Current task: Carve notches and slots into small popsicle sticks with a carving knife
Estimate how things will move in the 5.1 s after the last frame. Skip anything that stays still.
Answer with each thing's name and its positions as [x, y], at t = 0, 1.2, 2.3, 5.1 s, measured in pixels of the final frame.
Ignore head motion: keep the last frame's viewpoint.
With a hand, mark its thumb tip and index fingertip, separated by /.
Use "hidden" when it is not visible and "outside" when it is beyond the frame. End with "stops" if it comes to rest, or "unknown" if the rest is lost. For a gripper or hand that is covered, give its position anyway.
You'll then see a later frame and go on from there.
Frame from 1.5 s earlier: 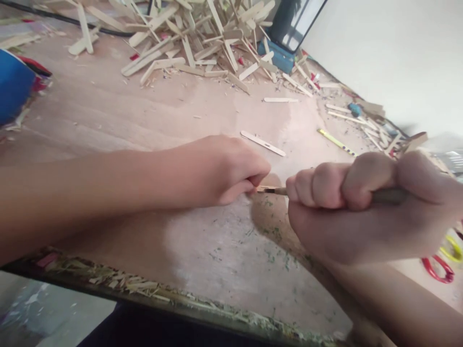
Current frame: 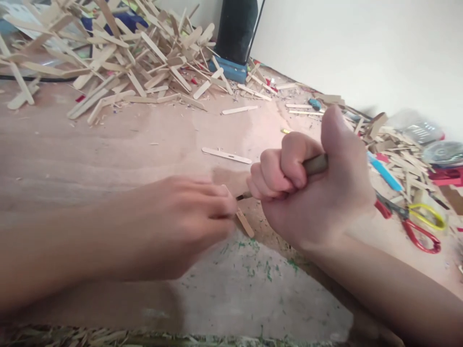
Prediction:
carving knife with gray-green handle: [285, 178] [294, 194] [296, 192] [293, 203]
left hand: [217, 212]/[215, 231] [211, 209]/[218, 221] [199, 224]/[200, 239] [198, 226]/[210, 233]
right hand: [303, 113]/[313, 189] [289, 112]/[328, 208] [315, 149]/[333, 198] [269, 206]/[266, 216]

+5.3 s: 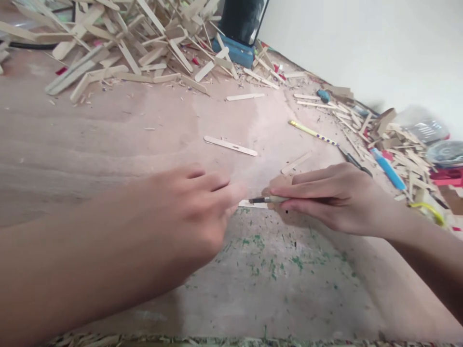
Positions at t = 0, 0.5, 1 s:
left hand: [199, 220]/[209, 234] [200, 219]/[205, 233] [199, 198]/[217, 216]

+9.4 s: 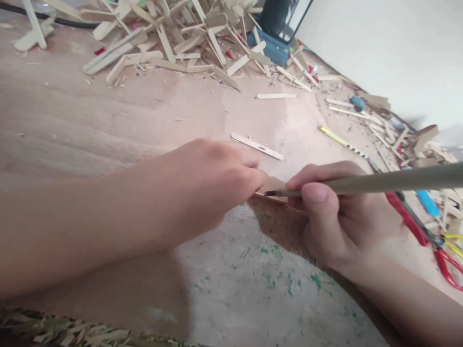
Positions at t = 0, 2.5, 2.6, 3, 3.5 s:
carving knife with gray-green handle: hidden hidden [356, 185] [353, 183] [363, 195]

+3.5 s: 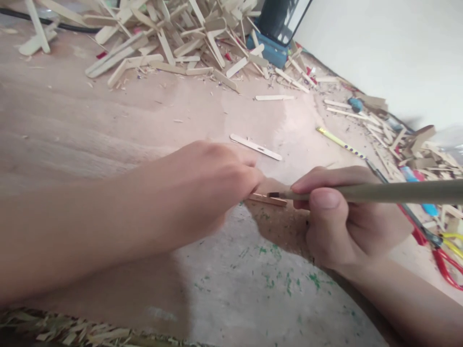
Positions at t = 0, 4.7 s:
carving knife with gray-green handle: [357, 194] [375, 143]
left hand: [227, 176]/[241, 204] [205, 210]/[204, 212]
right hand: [322, 187]/[292, 202] [372, 137]/[326, 114]

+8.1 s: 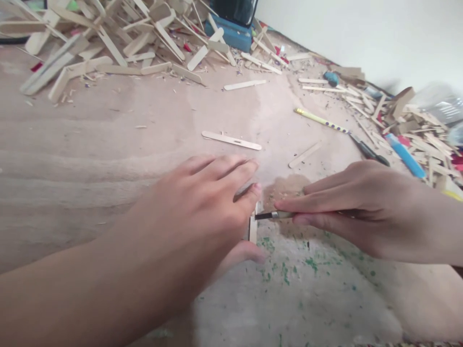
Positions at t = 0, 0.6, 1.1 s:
carving knife with gray-green handle: [315, 212] [320, 220] [322, 228]
left hand: [256, 250]/[255, 192] [256, 239]/[255, 193] [255, 246]/[254, 191]
right hand: [288, 220]/[275, 230] [300, 213]/[264, 227] [300, 217]/[297, 244]

